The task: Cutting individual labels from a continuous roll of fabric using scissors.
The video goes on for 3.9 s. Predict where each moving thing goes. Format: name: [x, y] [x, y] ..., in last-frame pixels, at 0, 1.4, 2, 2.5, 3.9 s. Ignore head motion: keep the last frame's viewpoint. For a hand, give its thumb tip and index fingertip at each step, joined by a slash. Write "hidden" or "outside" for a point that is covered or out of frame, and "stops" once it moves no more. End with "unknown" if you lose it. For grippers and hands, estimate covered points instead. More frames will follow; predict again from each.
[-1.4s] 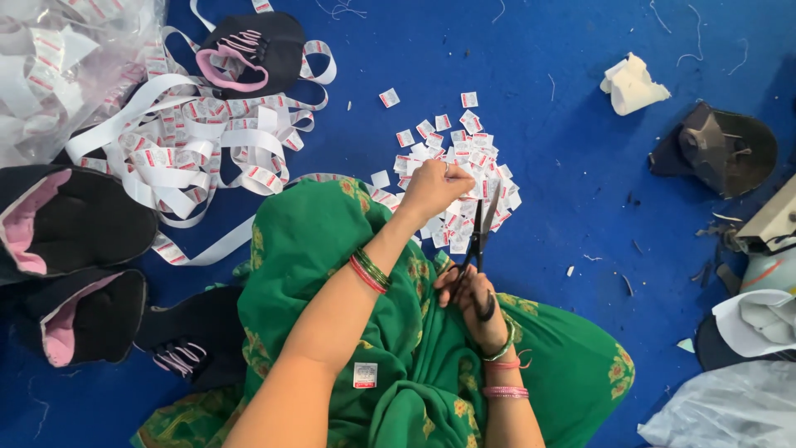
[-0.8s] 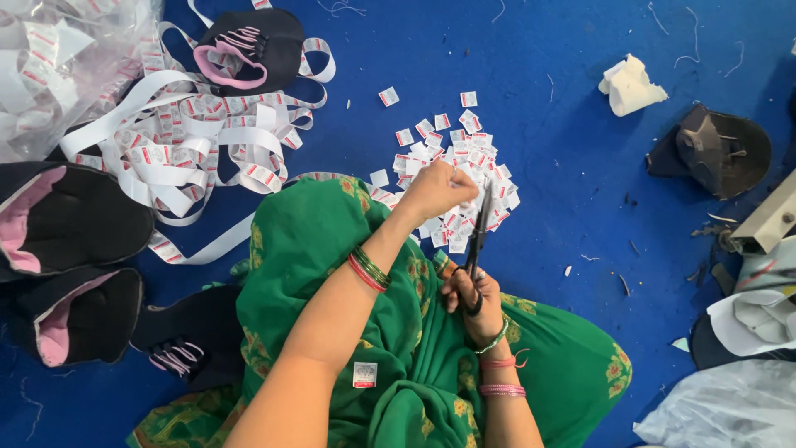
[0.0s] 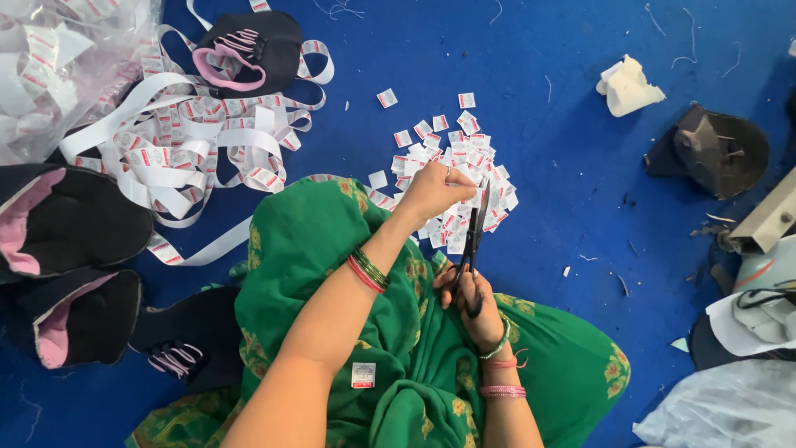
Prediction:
black scissors: [470, 249] [470, 249] [534, 246] [475, 250] [487, 251]
white printed label ribbon: [474, 197] [473, 199] [463, 217] [467, 180] [473, 189]
left hand: [473, 192]/[472, 188] [473, 200]/[469, 196] [472, 218]/[472, 211] [468, 174]/[468, 171] [469, 184]/[471, 179]
right hand: [467, 272]/[445, 280] [462, 276]/[448, 283] [506, 261]/[498, 264] [479, 275]/[444, 284] [502, 272]/[457, 277]

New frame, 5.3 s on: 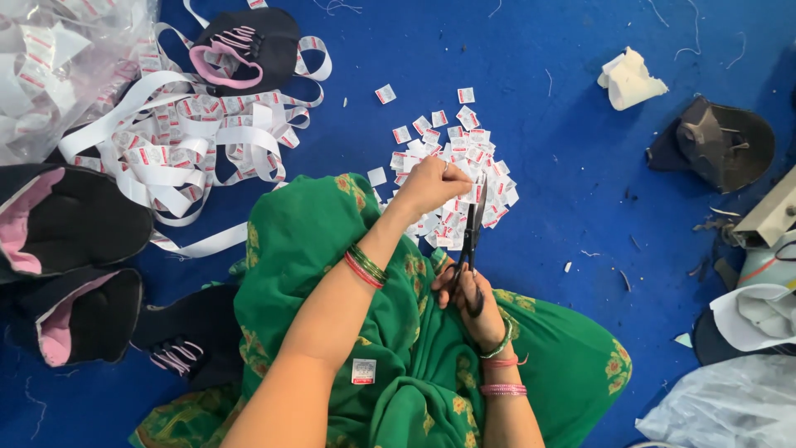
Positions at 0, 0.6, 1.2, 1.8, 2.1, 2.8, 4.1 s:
black scissors: [469, 246] [469, 244] [515, 246] [469, 245] [469, 244] [549, 233] [530, 233]
white printed label ribbon: [471, 194] [470, 195] [478, 254] [470, 198] [470, 196] [485, 221] [458, 219]
left hand: [468, 188]/[469, 184] [468, 191]/[468, 188] [475, 252]/[475, 250] [468, 189]/[468, 187] [466, 191]/[465, 187] [399, 313]/[406, 314] [356, 337]/[374, 329]
right hand: [471, 267]/[443, 280] [456, 272]/[446, 278] [486, 261]/[478, 266] [468, 268]/[444, 278] [456, 271]/[445, 278] [517, 243]/[512, 248] [501, 242]/[496, 244]

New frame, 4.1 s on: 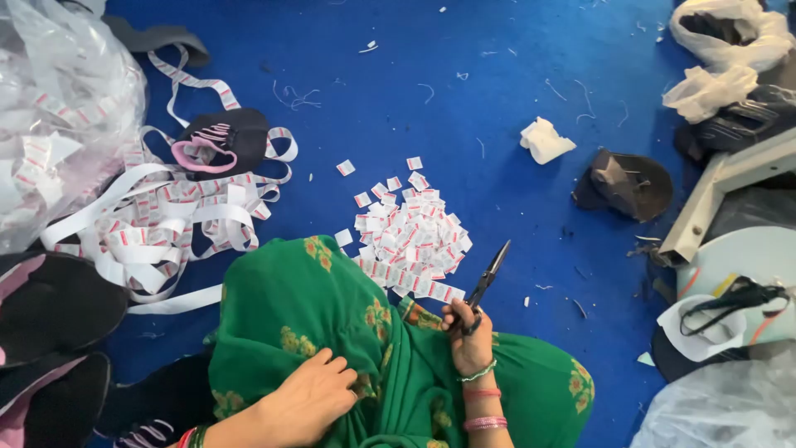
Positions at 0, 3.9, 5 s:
black scissors: [481, 289] hidden [576, 285]
white printed label ribbon: [417, 285] [323, 385] [378, 231]
left hand: [329, 411]/[347, 400] outside [284, 161]/[290, 138]

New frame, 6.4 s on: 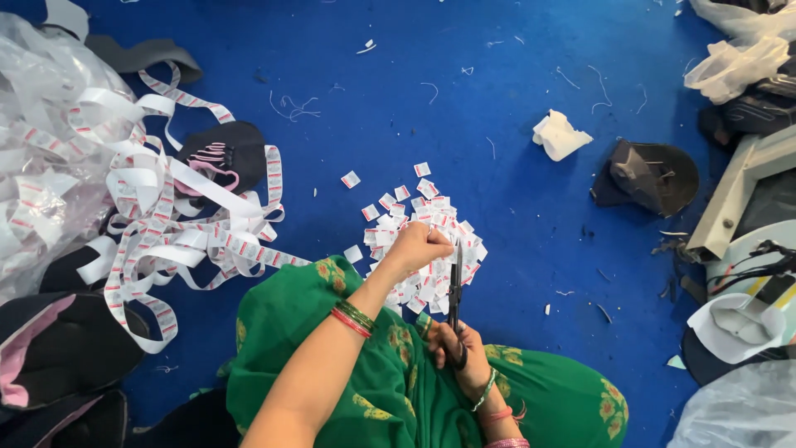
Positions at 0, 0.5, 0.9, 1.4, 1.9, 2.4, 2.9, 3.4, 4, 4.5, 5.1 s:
black scissors: [454, 305] [506, 284] [451, 303] [446, 303] [496, 281] [444, 300] [452, 297] [458, 298] [444, 304] [494, 284] [445, 297]
white printed label ribbon: [449, 255] [461, 275] [439, 246] [442, 255] [457, 296] [436, 252] [437, 265] [430, 246] [436, 254] stops
left hand: [450, 249]/[449, 248] [447, 274]/[445, 272] [438, 239]/[437, 237] [439, 249]/[438, 246] [448, 291]/[449, 289] [432, 246]/[434, 244] [436, 265]/[438, 260] [428, 239]/[427, 238] [436, 252]/[433, 247] stops
right hand: [444, 324]/[436, 334] [482, 302]/[472, 308] [456, 322]/[434, 336] [438, 323]/[430, 334] [470, 299]/[461, 306] [449, 316]/[425, 332] [442, 317]/[435, 328] [469, 310]/[437, 325] [436, 326]/[430, 339] [481, 300]/[461, 310] [441, 320]/[430, 333]

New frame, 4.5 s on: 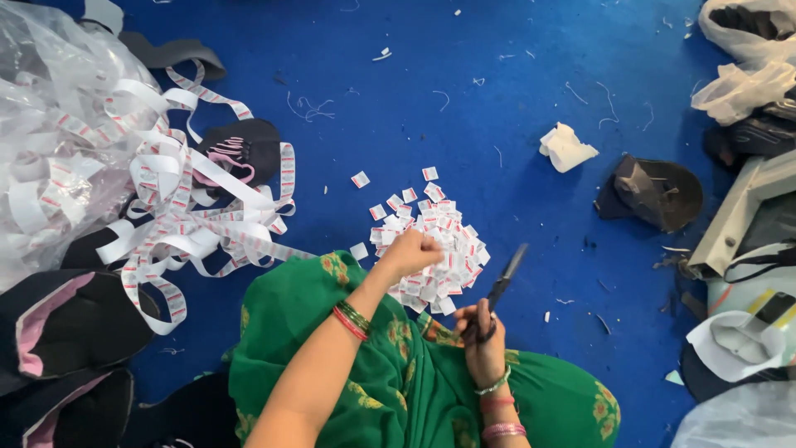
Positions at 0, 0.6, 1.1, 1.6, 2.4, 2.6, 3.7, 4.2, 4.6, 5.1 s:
black scissors: [498, 290] [449, 300] [487, 292] [450, 302] [495, 292] [491, 296] [503, 294] [450, 301] [449, 299] [500, 294]
white printed label ribbon: [443, 261] [446, 260] [461, 307] [441, 250] [458, 304] [445, 258] [458, 293] [445, 253] [444, 255] [449, 267]
left hand: [442, 259]/[442, 259] [444, 256]/[442, 254] [453, 301]/[454, 298] [439, 244]/[440, 243] [456, 302]/[454, 305] [444, 252]/[444, 251] [449, 282]/[449, 281] [444, 245]/[441, 244] [444, 249]/[441, 248] [449, 266]/[447, 262]
right hand: [485, 305]/[464, 314] [444, 323]/[432, 335] [466, 309]/[454, 313] [461, 317]/[430, 332] [472, 306]/[464, 311] [489, 306]/[465, 314] [480, 306]/[470, 310] [455, 316]/[429, 329] [440, 321]/[434, 334] [489, 306]/[469, 313]

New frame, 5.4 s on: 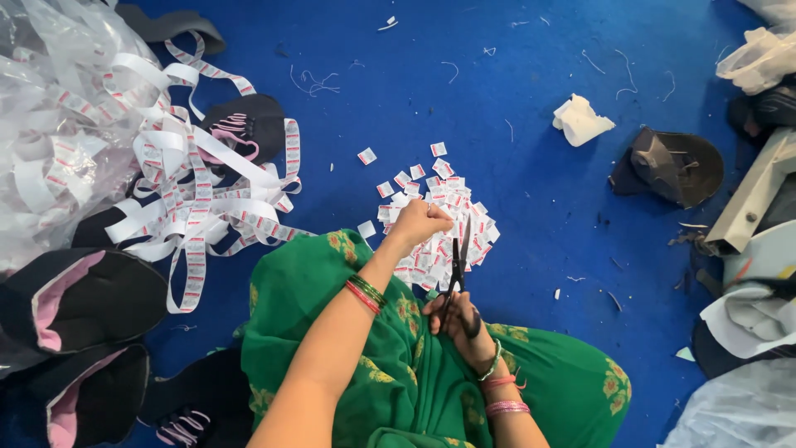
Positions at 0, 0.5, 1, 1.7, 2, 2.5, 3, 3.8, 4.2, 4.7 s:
black scissors: [458, 276] [456, 276] [486, 278] [455, 278] [507, 272] [455, 279] [453, 279] [509, 274] [458, 282] [457, 281]
white printed label ribbon: [451, 231] [452, 233] [454, 240] [452, 238] [472, 280] [454, 236] [452, 237] [468, 276] [452, 235] [452, 239]
left hand: [450, 224]/[450, 222] [449, 230]/[450, 227] [452, 235]/[453, 232] [452, 234]/[450, 230] [464, 277]/[463, 275] [454, 230]/[450, 226] [452, 230]/[451, 228] [458, 273]/[457, 272] [451, 229]/[449, 226] [450, 233]/[450, 232]
right hand: [470, 292]/[436, 306] [447, 298]/[440, 313] [489, 287]/[462, 296] [447, 299]/[441, 313] [480, 287]/[474, 294] [460, 297]/[436, 311] [452, 300]/[436, 312] [481, 287]/[472, 291] [466, 297]/[437, 311] [448, 305]/[440, 316]

